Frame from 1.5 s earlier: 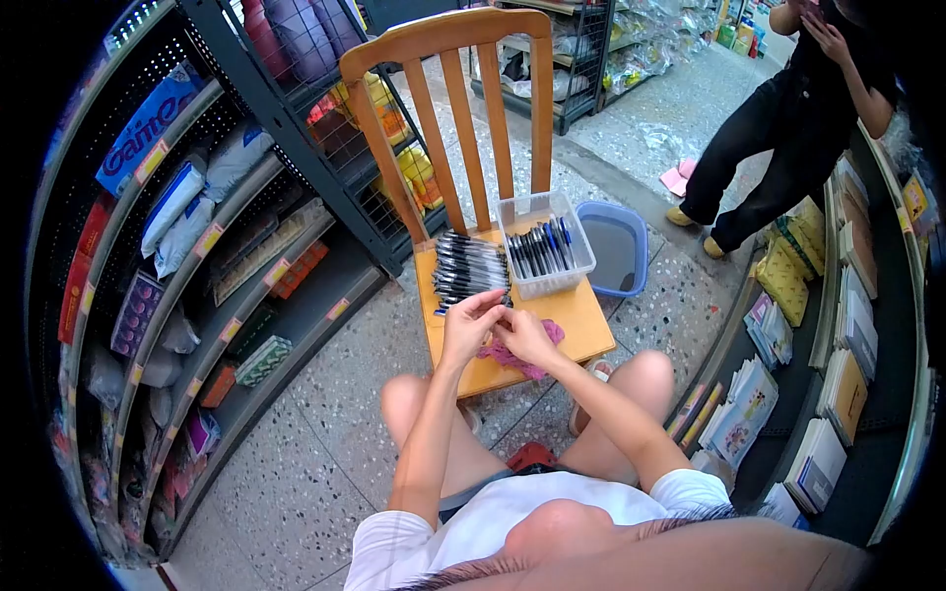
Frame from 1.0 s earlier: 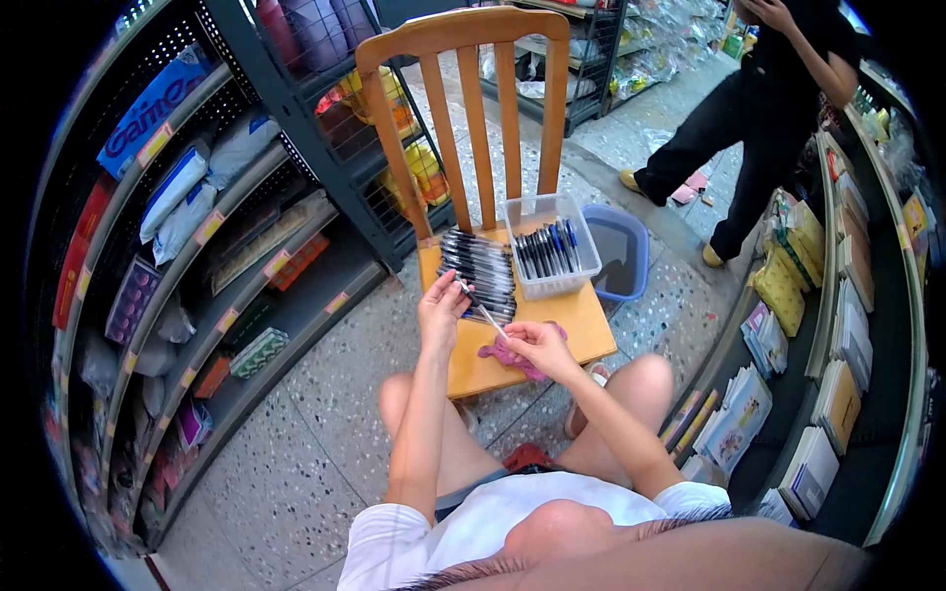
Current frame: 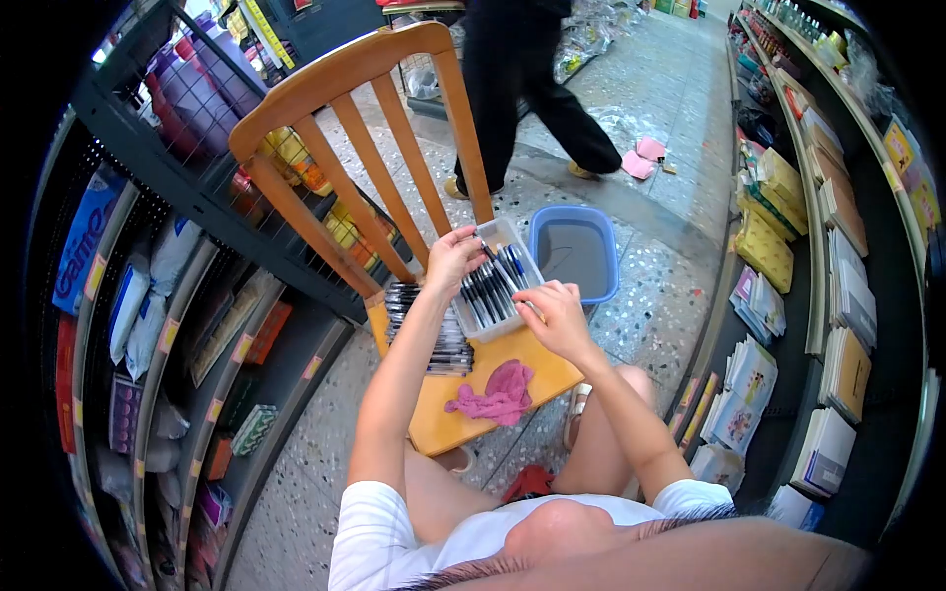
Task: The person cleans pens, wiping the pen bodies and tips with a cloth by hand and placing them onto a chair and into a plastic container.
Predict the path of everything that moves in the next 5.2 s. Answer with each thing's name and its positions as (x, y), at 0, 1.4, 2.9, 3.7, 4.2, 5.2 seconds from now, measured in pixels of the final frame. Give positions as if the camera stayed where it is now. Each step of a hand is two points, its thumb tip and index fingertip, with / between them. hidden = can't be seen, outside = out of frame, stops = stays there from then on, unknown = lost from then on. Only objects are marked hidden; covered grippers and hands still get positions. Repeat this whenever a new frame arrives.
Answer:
clear pen with blue grip: hidden hidden (432, 396) (471, 410) (466, 410) (467, 398)
left hand: (477, 239)/(475, 229) (444, 312)/(444, 302) (396, 390)/(395, 386) (470, 392)/(466, 363) (471, 397)/(469, 378) (474, 392)/(474, 387)
right hand: (523, 308)/(524, 302) (511, 328)/(513, 318) (485, 397)/(484, 393) (478, 376)/(471, 367) (474, 381)/(463, 371) (477, 367)/(473, 365)

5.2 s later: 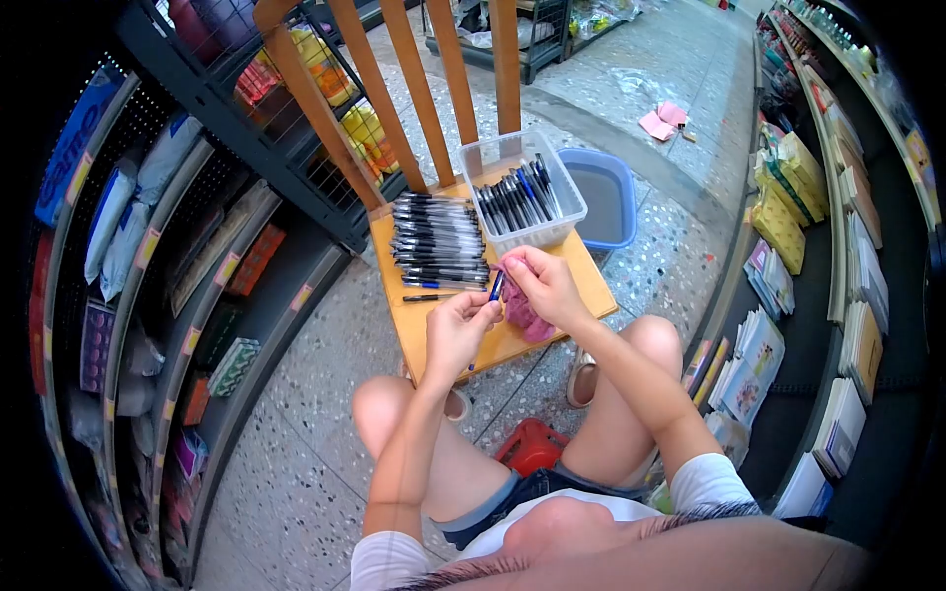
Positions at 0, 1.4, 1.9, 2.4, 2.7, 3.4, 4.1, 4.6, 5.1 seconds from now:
clear pen with blue grip: (489, 309) (500, 310) (508, 301) (515, 293) (505, 290) (498, 287) (501, 286) (504, 286) (495, 288)
pink cloth: (523, 310) (531, 297) (533, 297) (543, 289) (534, 289) (524, 298) (524, 301) (531, 299) (521, 319)
left hand: (497, 303)/(496, 300) (502, 310)/(514, 305) (508, 317)/(511, 302) (511, 318)/(510, 302) (505, 313)/(499, 299) (497, 311)/(492, 296) (493, 309)/(500, 298) (497, 309)/(505, 299) (476, 292)/(482, 292)
right hand: (507, 268)/(500, 268) (514, 260)/(503, 254) (515, 258)/(505, 243) (533, 239)/(522, 236) (529, 252)/(524, 233) (514, 271)/(505, 259) (512, 281)/(501, 265) (519, 271)/(509, 254) (502, 299)/(489, 294)

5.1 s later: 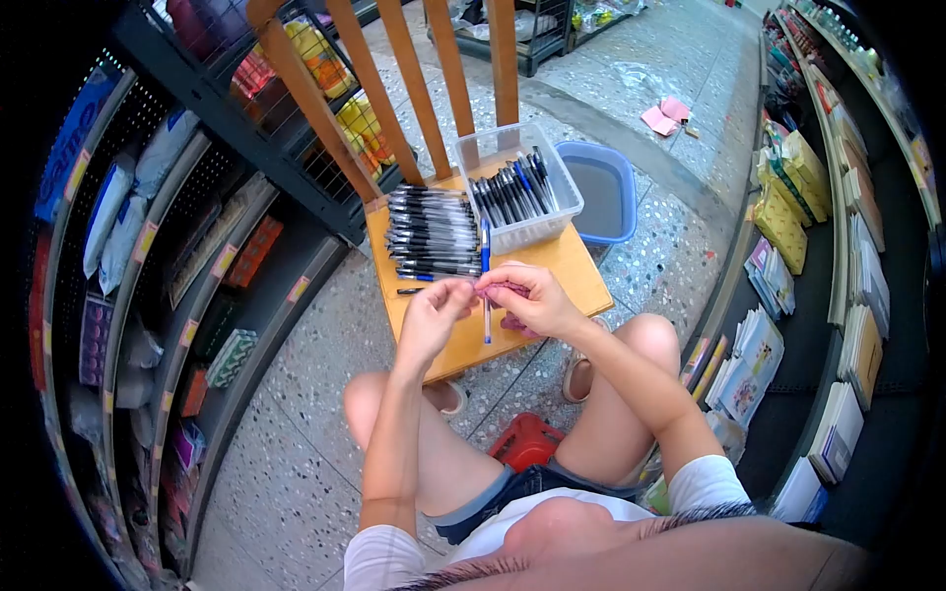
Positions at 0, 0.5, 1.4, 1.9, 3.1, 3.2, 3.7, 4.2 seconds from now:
clear pen with blue grip: (486, 282) (458, 305) (454, 312) (468, 324) (433, 283) (435, 281) (434, 277) (449, 284)
pink cloth: (511, 315) (514, 303) (522, 297) (522, 295) (492, 317) (502, 321) (511, 321) (525, 302)
left hand: (468, 286)/(474, 286) (441, 277)/(452, 267) (441, 282)/(446, 281) (464, 291)/(458, 296) (409, 269)/(416, 272) (410, 269)/(419, 269) (408, 266)/(411, 247) (417, 268)/(411, 254)
right hand: (493, 293)/(480, 288) (477, 326)/(463, 323) (484, 357)/(471, 357) (481, 343)/(469, 339) (488, 311)/(471, 301) (491, 302)/(474, 294) (497, 286)/(481, 287) (490, 319)/(473, 302)

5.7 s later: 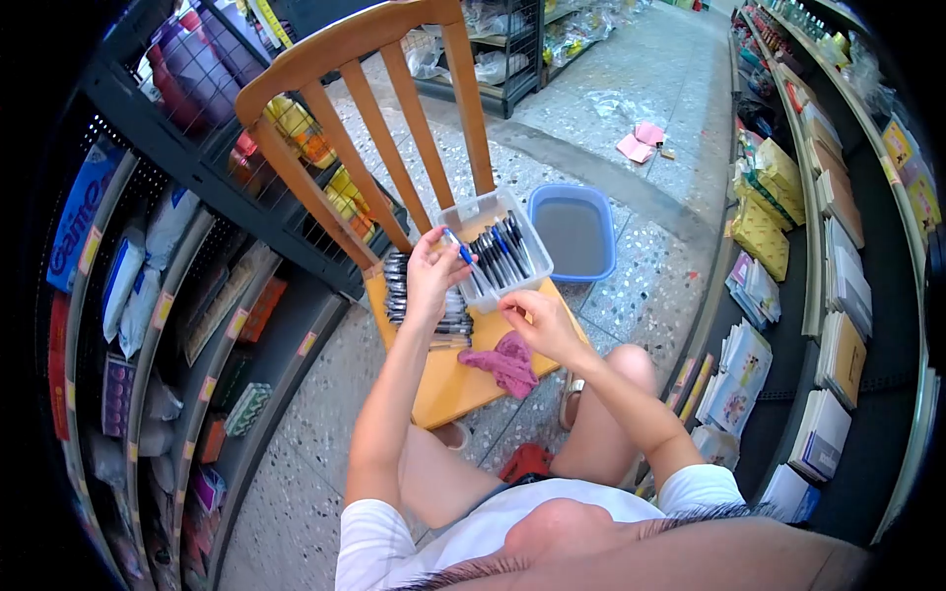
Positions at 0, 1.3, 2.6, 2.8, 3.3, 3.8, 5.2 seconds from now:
clear pen with blue grip: (471, 263) (512, 251) hidden hidden hidden hidden hidden
clear pen with black grip: (443, 346) (443, 346) (443, 346) (443, 346) (443, 346) (434, 348) (454, 378)
left hand: (454, 244)/(447, 230) (511, 221)/(500, 212) (490, 248)/(488, 227) (487, 255)/(486, 238) (439, 272)/(441, 264) (403, 357)/(405, 345) (448, 342)/(452, 339)
right hand: (510, 314)/(506, 306) (518, 272)/(535, 276) (521, 273)/(535, 278) (521, 273)/(534, 277) (497, 334)/(498, 324) (473, 376)/(467, 365) (470, 343)/(461, 338)

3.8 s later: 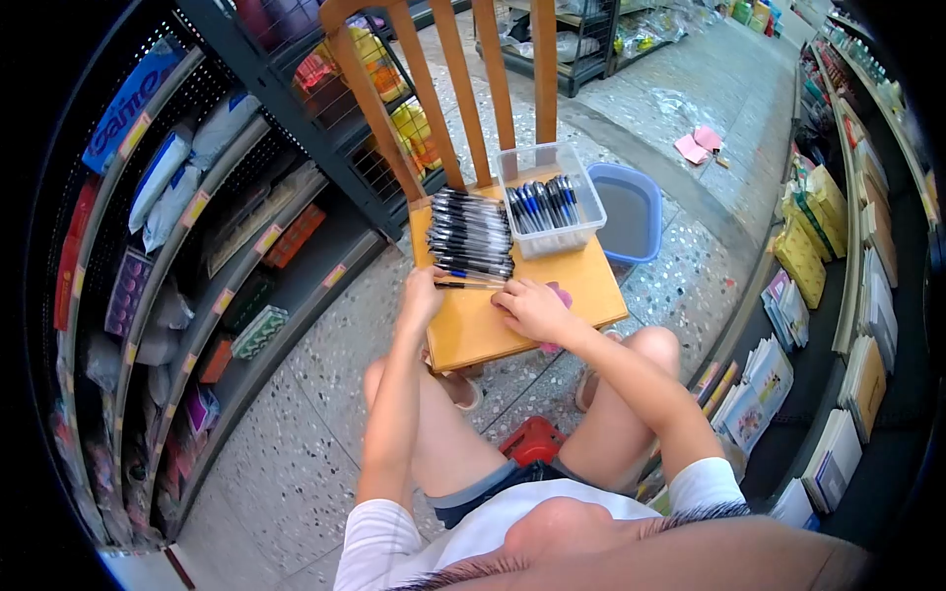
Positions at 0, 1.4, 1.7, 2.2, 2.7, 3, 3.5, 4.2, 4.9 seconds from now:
clear pen with black grip: (470, 285) (488, 309) (500, 308) (491, 306) (493, 309) (491, 312) (499, 306) (498, 307) (494, 312)
pink cloth: (554, 307) (536, 304) (533, 304) (528, 305) (528, 307) (515, 298) (533, 304) stops
left hand: (436, 288)/(440, 276) (491, 268)/(494, 268) (504, 287)/(503, 264) (500, 293)/(499, 272) (502, 296)/(500, 275) (502, 296)/(500, 278) (504, 292)/(508, 278) (498, 280)/(511, 269) (501, 282)/(511, 270)
right hand: (506, 315)/(503, 302) (515, 270)/(506, 263) (517, 272)/(506, 256) (513, 274)/(500, 256) (514, 273)/(501, 258) (508, 287)/(497, 271) (521, 264)/(509, 258) (519, 269)/(511, 261) (519, 272)/(507, 261)

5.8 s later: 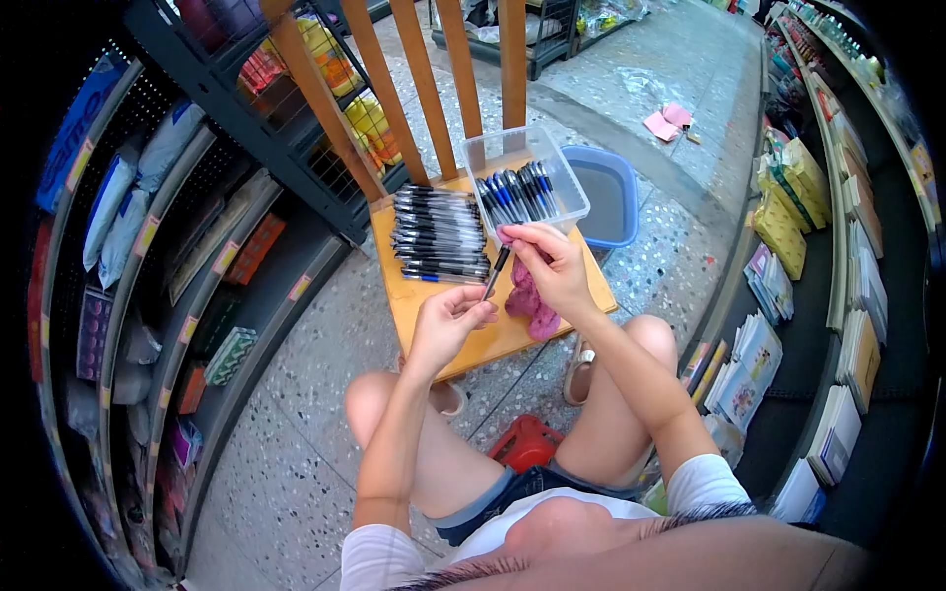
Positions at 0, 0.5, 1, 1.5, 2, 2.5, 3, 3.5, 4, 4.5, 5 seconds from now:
clear pen with black grip: (489, 291) (484, 269) (494, 272) (501, 267) (489, 262) (473, 305) (447, 307) (469, 320) (459, 316) (472, 318) (447, 300)
pink cloth: (531, 298) (502, 310) (523, 309) (533, 300) (519, 315) (507, 332) (527, 303) (529, 299) (528, 305) (518, 318) (526, 313)
left hand: (487, 303)/(488, 290) (479, 293)/(489, 284) (486, 298)/(499, 293) (491, 298)/(506, 297) (485, 292)/(501, 296) (457, 276)/(470, 261) (433, 273)/(438, 269) (470, 288)/(469, 290) (454, 282)/(454, 283) (463, 287)/(473, 275) (423, 271)/(432, 259)
right hand: (520, 244)/(509, 230) (494, 290)/(479, 278) (510, 270)/(496, 257) (523, 253)/(508, 240) (499, 281)/(486, 273) (484, 315)/(471, 316) (485, 351)/(467, 354) (483, 330)/(467, 326) (492, 365)/(476, 367) (487, 326)/(468, 319) (490, 343)/(478, 344)

